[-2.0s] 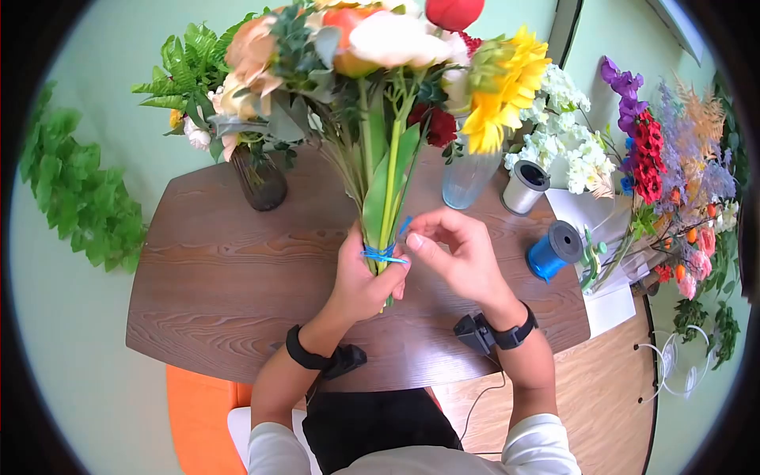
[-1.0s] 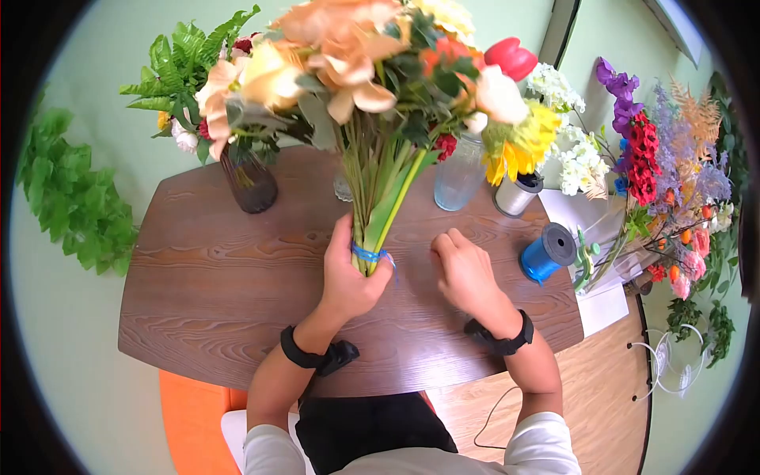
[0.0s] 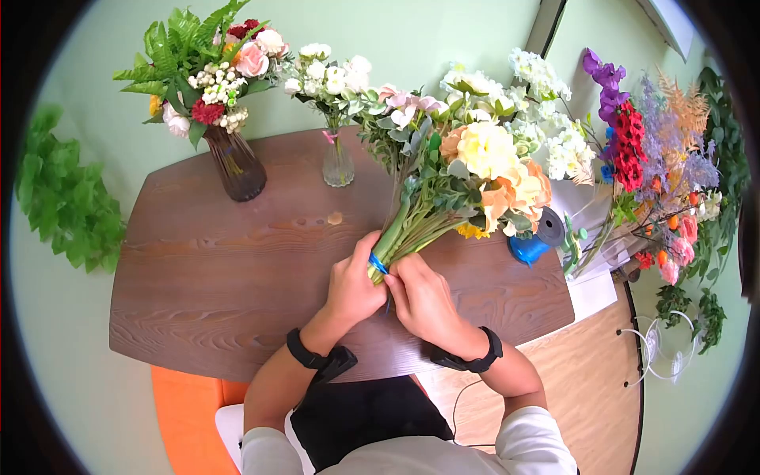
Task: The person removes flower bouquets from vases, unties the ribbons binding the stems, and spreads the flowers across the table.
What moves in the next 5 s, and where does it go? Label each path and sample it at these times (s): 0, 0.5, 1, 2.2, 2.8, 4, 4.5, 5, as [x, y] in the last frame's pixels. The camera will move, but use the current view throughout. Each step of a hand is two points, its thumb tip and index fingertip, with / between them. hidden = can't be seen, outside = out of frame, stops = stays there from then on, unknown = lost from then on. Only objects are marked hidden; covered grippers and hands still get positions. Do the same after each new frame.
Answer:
mixed bouquet with sunflower: [451, 176] [454, 185] [452, 183] [446, 180] [368, 253] [163, 227] [159, 240] [153, 238]
blue ribbon piece: [379, 265] [377, 262] [388, 255] [475, 283] [511, 254] [458, 213] [452, 211] [447, 209]
left hand: [389, 270]/[378, 232] [389, 275]/[366, 226] [388, 273]/[346, 219] [384, 272]/[343, 217] [310, 348]/[300, 306] [158, 281]/[161, 282] [183, 281]/[149, 268] [157, 286]/[137, 265]
right hand: [392, 278]/[399, 273] [403, 269]/[402, 266] [418, 278]/[410, 287] [578, 317]/[565, 312] [589, 186]/[585, 186] [466, 206]/[473, 194] [467, 217]/[470, 209] [462, 220]/[463, 215]

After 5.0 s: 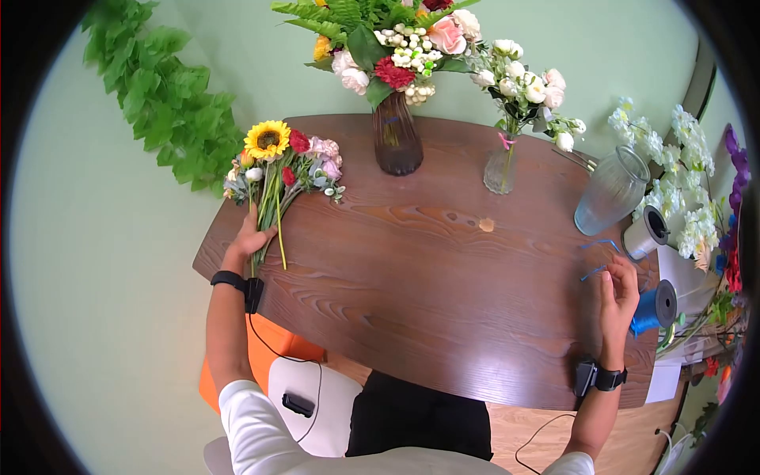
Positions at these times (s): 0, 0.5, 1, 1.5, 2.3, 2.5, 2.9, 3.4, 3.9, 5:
small white rose bouquet: [520, 87] [520, 87] [520, 87] [520, 87] [520, 87] [520, 87] [520, 87] [530, 105] [535, 222] [194, 175]
small clear vase with pink bow: [500, 169] [500, 169] [500, 169] [500, 169] [500, 169] [500, 169] [500, 169] [498, 190] [497, 276] [496, 286]
left hand: [271, 228]/[254, 202] [248, 220]/[254, 190] [289, 217]/[257, 204] [269, 233]/[250, 211] [309, 193]/[292, 167] [396, 189]/[410, 185] [456, 220]/[467, 221] [459, 223]/[468, 223] [510, 296]/[511, 265] [210, 202]/[220, 210]
right hand: [608, 273]/[609, 268] [604, 274]/[605, 270] [601, 276]/[602, 273] [597, 276]/[597, 273] [590, 281]/[591, 278] [586, 282]/[586, 281] [541, 241]/[545, 237] [497, 174]/[504, 159] [484, 295]/[490, 263] [482, 306]/[488, 261]

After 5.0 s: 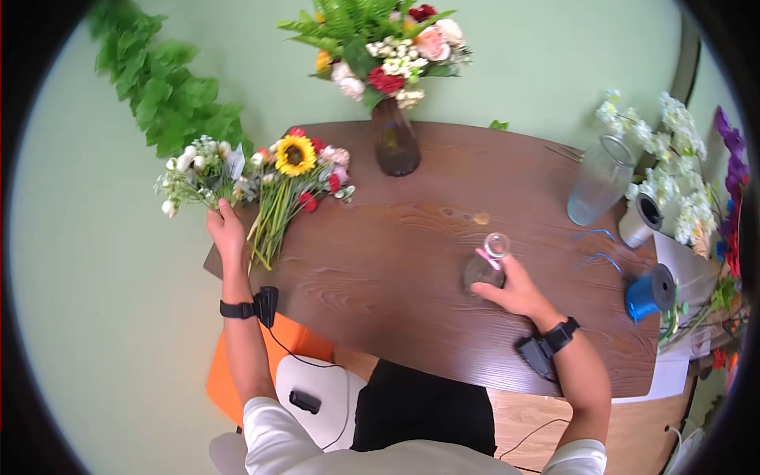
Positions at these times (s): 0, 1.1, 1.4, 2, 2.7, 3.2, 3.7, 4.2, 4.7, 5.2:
small white rose bouquet: [208, 176] [271, 185] [272, 195] stops
small clear vase with pink bow: [487, 270] [486, 267] [486, 267] [502, 164] stops
dark purple glass vase: [395, 139] [395, 139] [395, 139] [395, 139] [395, 139] [406, 158] [420, 186] [450, 253] stops
mixed bouquet with fern leaves: [382, 52] [382, 52] [382, 52] [382, 52] [382, 52] [398, 49] [466, 153] [491, 132] [491, 18] outside
blue ribbon piece: hidden hidden hidden hidden hidden hidden hidden hidden [452, 198] [369, 109]
left hand: [223, 200]/[232, 208] [306, 200]/[292, 181] [405, 209]/[409, 203] [405, 220]/[410, 214] [401, 179]/[373, 154] [409, 127]/[389, 109] [395, 225]/[405, 190] [416, 193]/[426, 149] [454, 107]/[460, 76] [410, 109]/[402, 108]
right hand: [474, 290]/[480, 247] [475, 289]/[480, 253] [475, 289]/[482, 252] [487, 165]/[504, 151] [479, 276]/[478, 264] [481, 273]/[480, 269] [484, 273]/[483, 254] [490, 218]/[489, 189] [442, 145]/[446, 105] [443, 139]/[485, 66]

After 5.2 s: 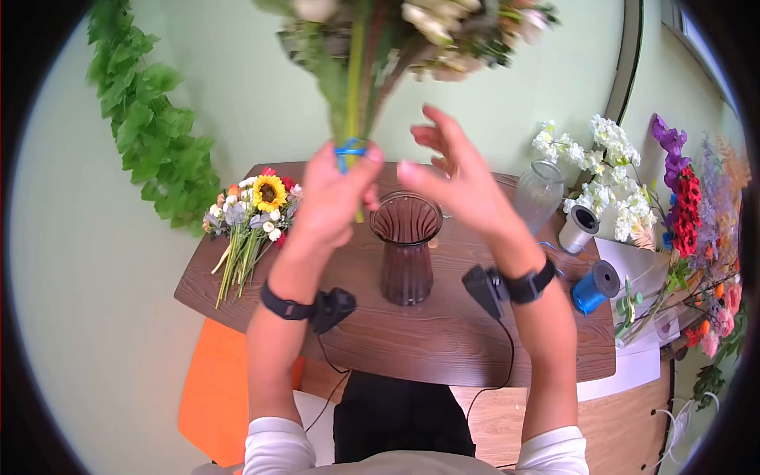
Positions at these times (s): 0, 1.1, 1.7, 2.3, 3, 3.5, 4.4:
dark purple glass vase: [406, 253] [364, 165] [359, 155] stops
mixed bouquet with fern leaves: [386, 36] [253, 156] [257, 158] [343, 169] [318, 187] [320, 184] [311, 188]
blue ribbon piece: [349, 151] [307, 237] [319, 246] [404, 273] [402, 278] [403, 275] [383, 278]
left hand: [378, 152]/[372, 150] [317, 225]/[307, 219] [333, 234]/[325, 231] [424, 268]/[401, 253] [427, 281]/[393, 260] [434, 282]/[393, 256] [416, 270]/[384, 257]
right hand: [402, 172]/[431, 118] [372, 211]/[391, 189] [398, 283]/[401, 266] [411, 283]/[411, 256] [407, 290]/[412, 273] [408, 288]/[413, 282] [423, 271]/[426, 260]

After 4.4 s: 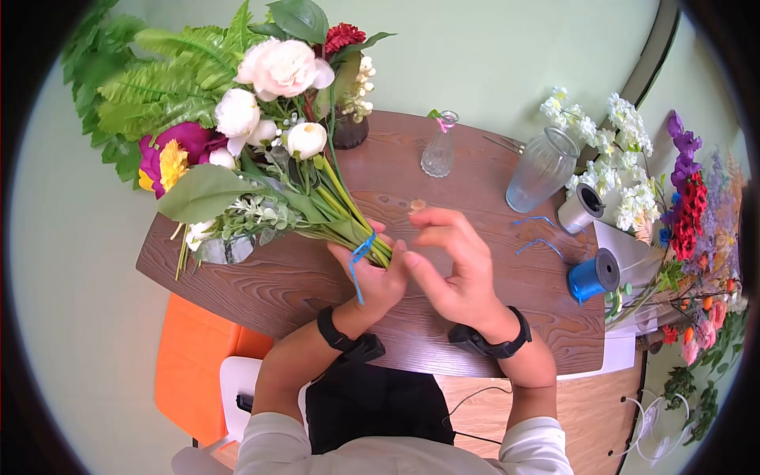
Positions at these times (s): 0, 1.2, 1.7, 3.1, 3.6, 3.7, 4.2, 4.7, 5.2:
mixed bouquet with fern leaves: [264, 137] [305, 129] [312, 125] [330, 127] [330, 127] [326, 127] [318, 128] [314, 128] [329, 126]
blue ribbon piece: [361, 253] [383, 258] [383, 257] [388, 252] [395, 252] [392, 253] [392, 259] [392, 260] [388, 264]
left hand: [403, 244]/[363, 228] [426, 266]/[384, 235] [428, 264]/[388, 237] [421, 257]/[387, 239] [419, 258]/[388, 241] [417, 258]/[387, 243] [418, 264]/[383, 244] [417, 261]/[382, 239] [426, 263]/[381, 233]
right hand: [417, 255]/[422, 240] [399, 264]/[403, 250] [401, 262]/[404, 248] [410, 253]/[420, 245] [413, 246]/[415, 239] [414, 248]/[414, 241] [410, 265]/[407, 253] [415, 256]/[419, 241] [400, 261]/[406, 254]

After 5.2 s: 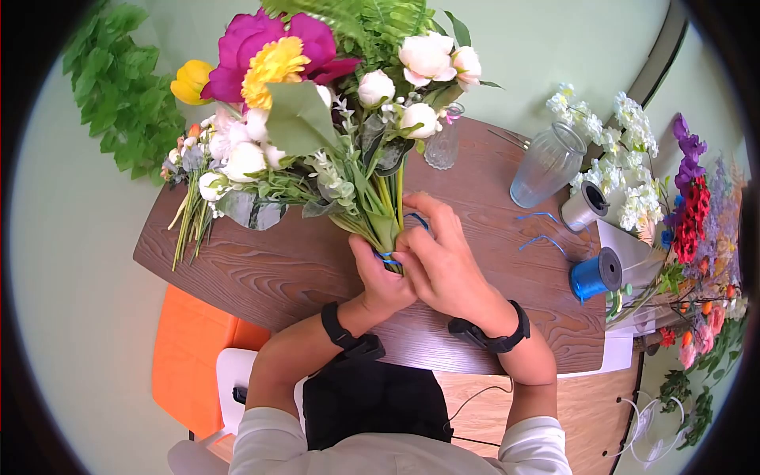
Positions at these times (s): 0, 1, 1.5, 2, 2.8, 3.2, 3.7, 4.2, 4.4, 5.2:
mixed bouquet with fern leaves: [332, 113] [325, 119] [329, 119] [326, 121] [339, 120] [341, 122] [334, 120] [339, 120] [345, 120] [354, 121]
blue ribbon piece: [391, 256] [383, 256] [385, 255] [384, 256] [388, 258] [390, 260] [390, 259] [393, 261] [395, 262] [414, 259]
left hand: [430, 256]/[384, 224] [432, 257]/[375, 210] [430, 255]/[380, 211] [430, 255]/[379, 214] [436, 254]/[386, 213] [425, 239]/[393, 204] [424, 247]/[376, 211] [430, 253]/[376, 208] [437, 253]/[383, 206] [441, 261]/[388, 209]
right hand: [404, 254]/[411, 247] [402, 261]/[408, 247] [403, 260]/[412, 247] [404, 261]/[410, 248] [404, 267]/[411, 254] [403, 267]/[410, 257] [401, 266]/[408, 257] [406, 262]/[410, 254] [404, 262]/[412, 253] [396, 272]/[411, 261]

